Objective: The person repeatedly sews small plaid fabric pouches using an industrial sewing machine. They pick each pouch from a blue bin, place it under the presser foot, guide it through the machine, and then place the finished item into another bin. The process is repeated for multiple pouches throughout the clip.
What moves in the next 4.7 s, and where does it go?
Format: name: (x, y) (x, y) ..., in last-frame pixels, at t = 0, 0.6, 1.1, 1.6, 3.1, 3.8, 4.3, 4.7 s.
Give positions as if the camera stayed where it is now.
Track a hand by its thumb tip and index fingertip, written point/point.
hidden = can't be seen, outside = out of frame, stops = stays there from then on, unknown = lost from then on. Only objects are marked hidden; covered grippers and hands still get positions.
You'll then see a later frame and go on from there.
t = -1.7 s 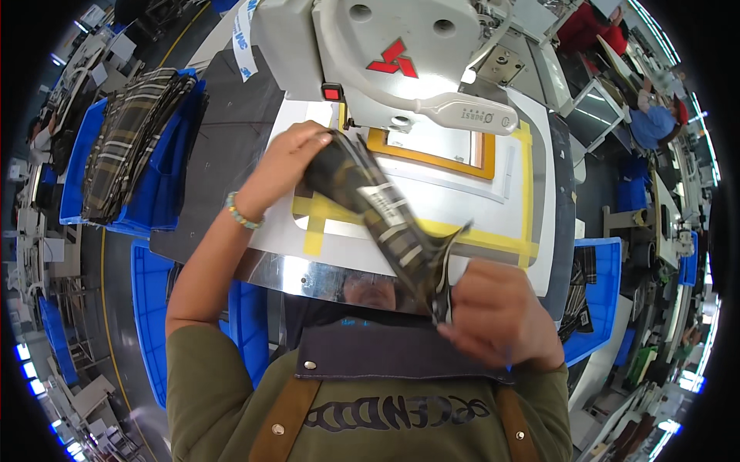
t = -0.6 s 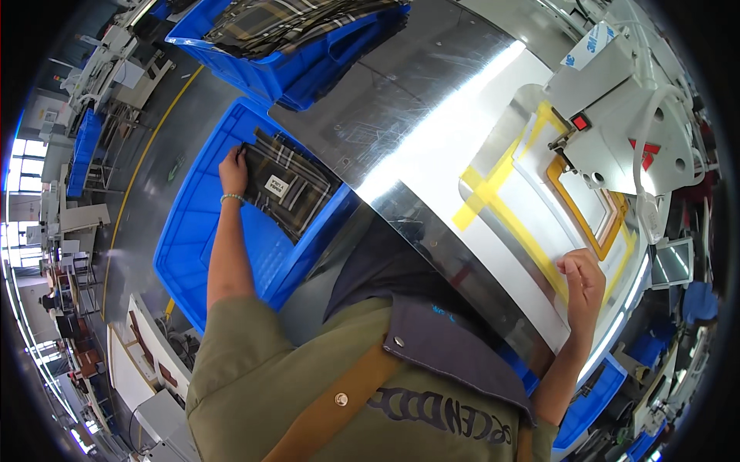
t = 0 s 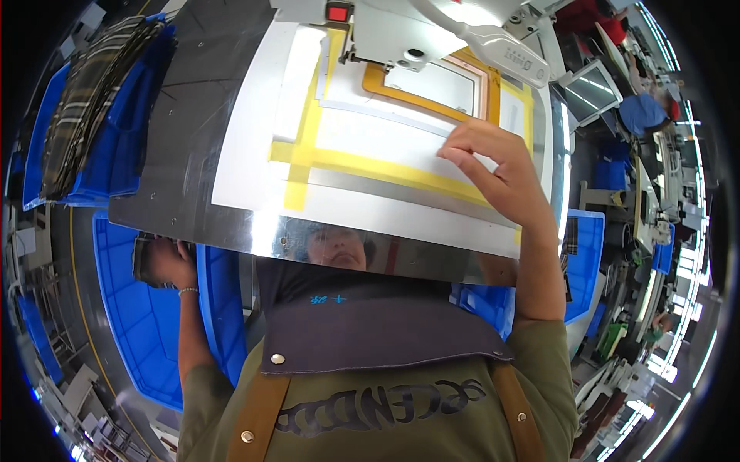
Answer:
thin white strip: hidden hidden (406, 151) (405, 145) (493, 146) (392, 86) (394, 88) (405, 86)
left hand: (178, 239)/(161, 234) (282, 160)/(292, 134) (371, 144)/(394, 131) (384, 140)/(410, 122) (374, 153)/(366, 147) (359, 147)/(369, 98) (368, 149)/(363, 92) (373, 148)/(367, 88)
right hand: (451, 154)/(448, 154) (427, 155)/(432, 150) (430, 158)/(427, 153) (414, 154)/(411, 152) (489, 104)/(478, 105) (405, 93)/(405, 81) (404, 92)/(409, 86) (409, 83)/(405, 78)

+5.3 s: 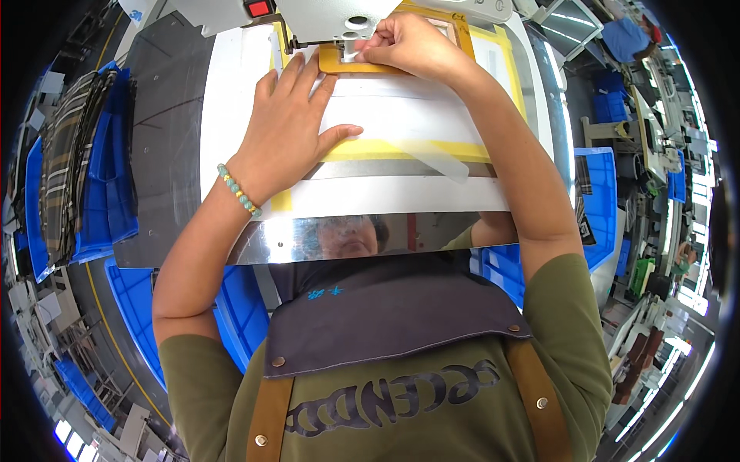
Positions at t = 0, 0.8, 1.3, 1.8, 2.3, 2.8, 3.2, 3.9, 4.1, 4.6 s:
thin white strip: (361, 54) (392, 63) (391, 61) hidden hidden hidden hidden hidden hidden hidden
plaid fabric panel: (67, 158) (67, 158) (67, 158) (67, 158) (66, 165) (98, 123) (195, 117) (219, 108) (262, 86) (383, 59)
left hand: (353, 126)/(330, 70) (348, 125)/(323, 77) (348, 123)/(327, 79) (172, 86)/(160, 74) (83, 146)/(81, 142) (118, 122)/(117, 120) (229, 152)/(226, 150) (182, 195)/(182, 183) (199, 172)/(210, 145) (292, 105)/(304, 90)
right hand: (358, 59)/(373, 58) (447, 70)/(444, 75) (431, 43)/(421, 49) (469, 51)/(459, 56) (493, 60)/(484, 64) (458, 86)/(446, 83) (316, 121)/(281, 101) (324, 115)/(324, 111) (377, 111)/(376, 108) (482, 112)/(483, 110)

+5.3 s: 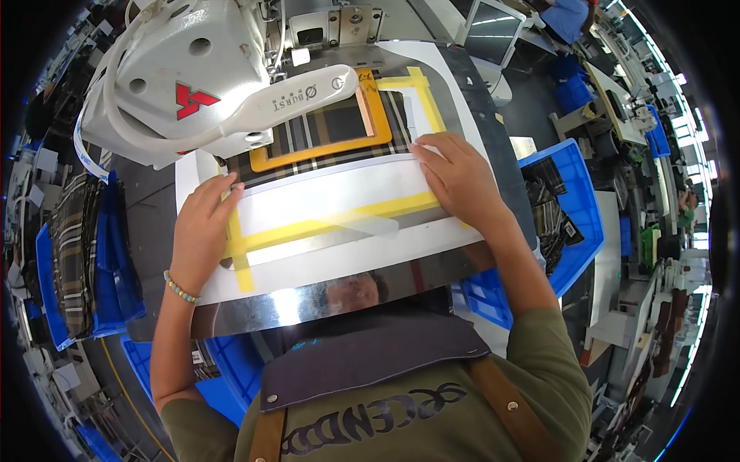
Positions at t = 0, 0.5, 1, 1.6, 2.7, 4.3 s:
small plaid pocket piece with white label: hidden hidden hidden hidden (540, 206) (382, 99)
left hand: (227, 204)/(239, 187) (250, 218)/(242, 182) (248, 222)/(244, 188) (234, 223)/(234, 196) (215, 216)/(221, 194) (208, 181)/(209, 165)
right hand: (425, 172)/(418, 151) (417, 178)/(411, 149) (418, 179)/(415, 151) (410, 185)/(406, 154) (536, 215)/(543, 213) (380, 91)/(379, 82)

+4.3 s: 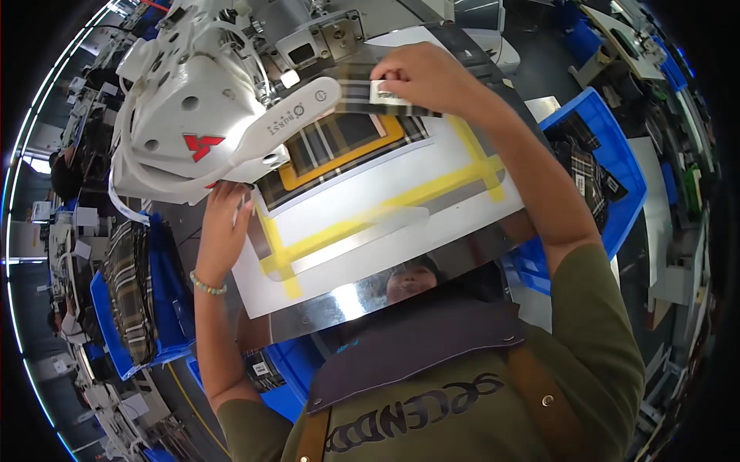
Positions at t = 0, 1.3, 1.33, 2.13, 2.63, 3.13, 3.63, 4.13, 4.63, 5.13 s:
plaid fabric panel: (339, 144) (339, 144) (339, 144) (339, 144) (339, 144) (339, 144) (339, 144) (339, 144) (339, 144) (344, 169)
small plaid pocket piece with white label: (387, 95) (340, 132) (342, 132) (332, 136) (332, 135) (337, 131) (330, 128) (329, 140) (336, 165) (347, 170)
left hand: (246, 206)/(244, 191) (278, 177)/(280, 158) (281, 178)/(283, 158) (282, 167)/(283, 149) (270, 171)/(268, 161) (265, 174)/(265, 158) (262, 178)/(261, 157) (260, 175)/(259, 157) (247, 185)/(251, 170) (327, 213)/(334, 190)
right hand: (382, 87)/(379, 80) (327, 165)/(302, 171) (327, 163)/(303, 169) (336, 162)/(307, 167) (336, 163)/(306, 173) (331, 165)/(306, 173) (330, 159)/(305, 167) (327, 157)/(303, 161) (332, 173)/(311, 177) (398, 153)/(383, 147)

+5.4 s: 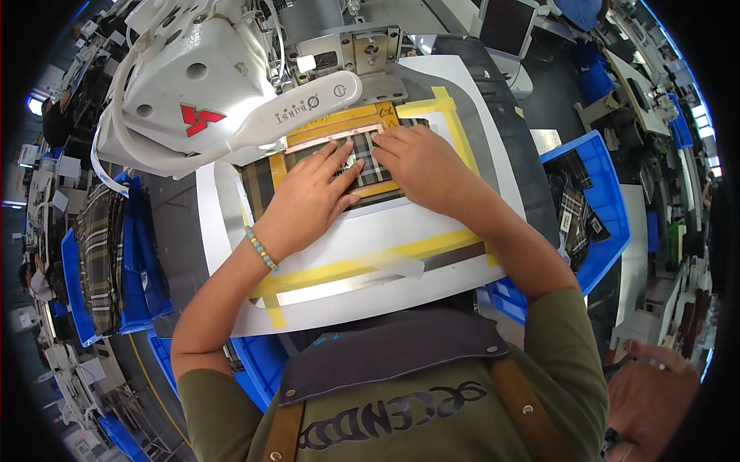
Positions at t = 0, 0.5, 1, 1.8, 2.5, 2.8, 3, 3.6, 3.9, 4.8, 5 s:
plaid fabric panel: (338, 165) (335, 175) (323, 178) (275, 191) (261, 195) (260, 193) (261, 192) (259, 185) (256, 175) (262, 159) (267, 161)
small plaid pocket piece with white label: (347, 163) (343, 168) (335, 168) (280, 181) (266, 185) (265, 185) (265, 183) (263, 177) (261, 168) (261, 157) (261, 157)
left hand: (351, 199)/(359, 165) (349, 206)/(355, 170) (341, 205)/(344, 172) (317, 205)/(311, 175) (283, 216)/(287, 194) (285, 224)/(294, 200) (283, 221)/(294, 200) (280, 212)/(291, 194) (278, 202)/(289, 183) (218, 161)/(217, 151) (203, 157)/(196, 144)
right hand: (394, 169)/(377, 154) (390, 168)/(375, 152) (382, 168)/(368, 153) (332, 182)/(318, 166) (328, 222)/(301, 212) (333, 224)/(307, 212) (332, 223)/(308, 211) (327, 220)/(307, 207) (324, 212)/(301, 198) (336, 109)/(334, 92) (325, 116)/(326, 104)

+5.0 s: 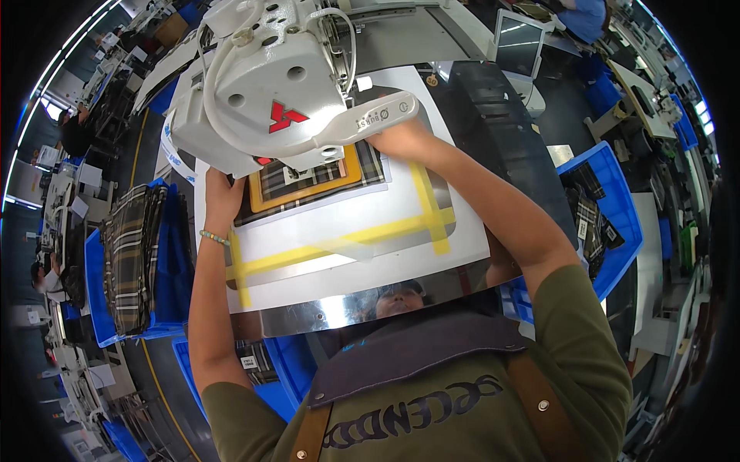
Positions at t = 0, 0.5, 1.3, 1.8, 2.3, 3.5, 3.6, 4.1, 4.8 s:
plaid fabric panel: (306, 177) (304, 179) (370, 159) (343, 251) (221, 342) (234, 376) (232, 376) hidden hidden
small plaid pocket piece with white label: (299, 174) (299, 174) (374, 154) (342, 234) (219, 357) hidden hidden hidden hidden
translucent white strip: (349, 248) (349, 248) (349, 248) (349, 248) (349, 248) (349, 248) (419, 222) (397, 219) (384, 217)
left hand: (242, 171)/(235, 158) (241, 193)/(234, 188) (305, 185)/(296, 193) (240, 228)/(251, 215) (204, 382)/(206, 371) (244, 352)/(230, 356) (229, 355)/(221, 358) (302, 251)/(301, 228) (360, 217)/(351, 214)
right hand: (361, 135)/(361, 125) (377, 172)/(387, 172) (455, 171)/(469, 172) (449, 299)/(473, 278) (422, 234)/(415, 230) (408, 207)/(404, 195) (409, 215)/(406, 198) (410, 217)/(414, 215) (409, 219)/(411, 214)

